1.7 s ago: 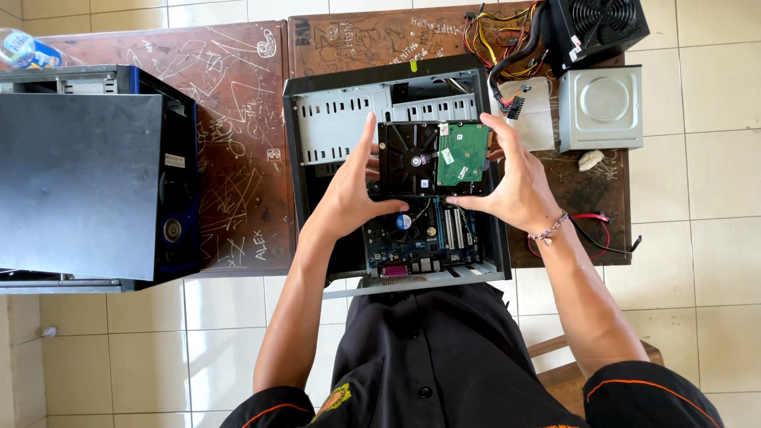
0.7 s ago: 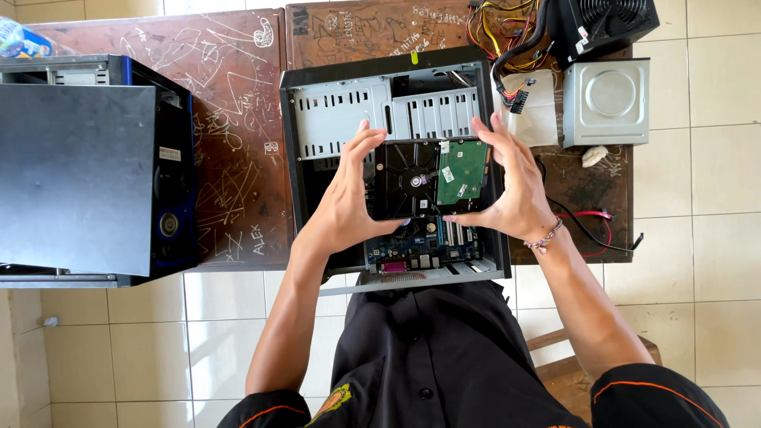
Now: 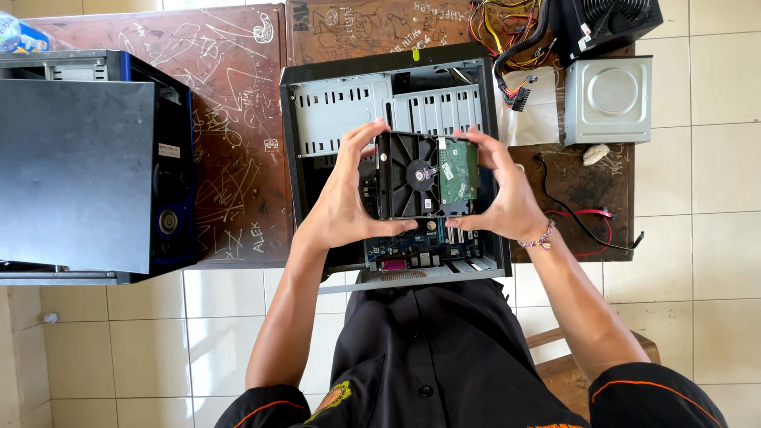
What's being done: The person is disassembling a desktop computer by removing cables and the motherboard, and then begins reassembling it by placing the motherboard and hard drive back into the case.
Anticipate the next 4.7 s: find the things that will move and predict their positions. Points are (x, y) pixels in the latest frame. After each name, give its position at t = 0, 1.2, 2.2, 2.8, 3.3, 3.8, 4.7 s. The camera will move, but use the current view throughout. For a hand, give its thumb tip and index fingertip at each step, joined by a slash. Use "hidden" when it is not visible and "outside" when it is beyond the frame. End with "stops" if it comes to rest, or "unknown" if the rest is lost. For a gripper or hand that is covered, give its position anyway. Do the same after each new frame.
3.5-inch hard drive: (427, 176) (431, 149) (450, 125) (462, 128) (442, 129) (453, 161) (440, 191)
left hand: (417, 230)/(385, 125) (379, 123)/(398, 141) (388, 152)/(416, 145) (420, 194)/(444, 167) (409, 198)/(418, 179) (458, 221)/(440, 195) (407, 196)/(405, 178)
right hand: (441, 227)/(465, 138) (487, 143)/(460, 172) (493, 83)/(499, 88) (465, 67)/(483, 68) (465, 83)/(457, 82) (479, 111)/(450, 96) (458, 161)/(451, 175)

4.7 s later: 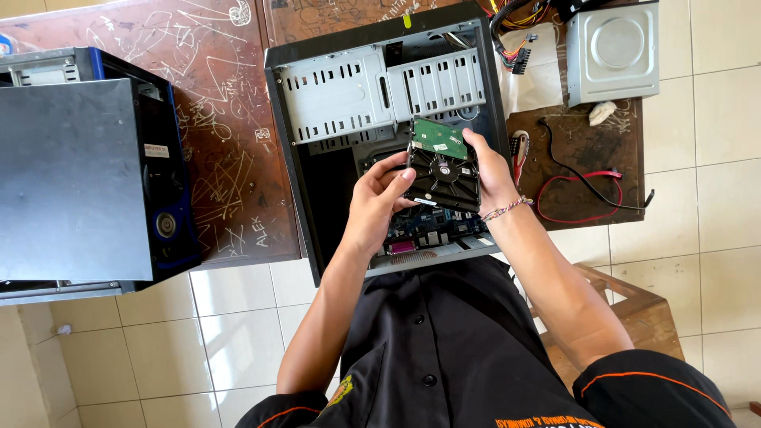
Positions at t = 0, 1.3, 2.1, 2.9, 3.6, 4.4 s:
3.5-inch hard drive: (444, 165) (445, 191) (451, 168) (396, 189) (390, 202) (386, 203)
bundle of thin internal case wires: (466, 115) (466, 115) (466, 115) (441, 132) (433, 134) (425, 136)
left hand: (410, 174)/(405, 156) (432, 171)/(407, 148) (466, 142)/(434, 146) (394, 165)/(400, 173) (383, 173)/(402, 185) (376, 173)/(400, 187)
right hand: (460, 132)/(453, 147) (448, 223)/(472, 221) (446, 197)/(468, 192) (423, 137)/(425, 131) (404, 118)/(410, 121) (411, 114)/(448, 97)

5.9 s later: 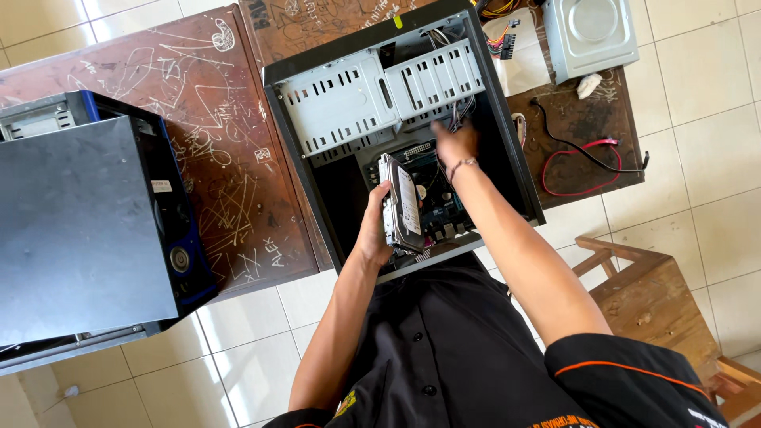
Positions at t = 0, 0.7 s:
right hand: (431, 126)/(456, 123) (452, 118)/(454, 115)

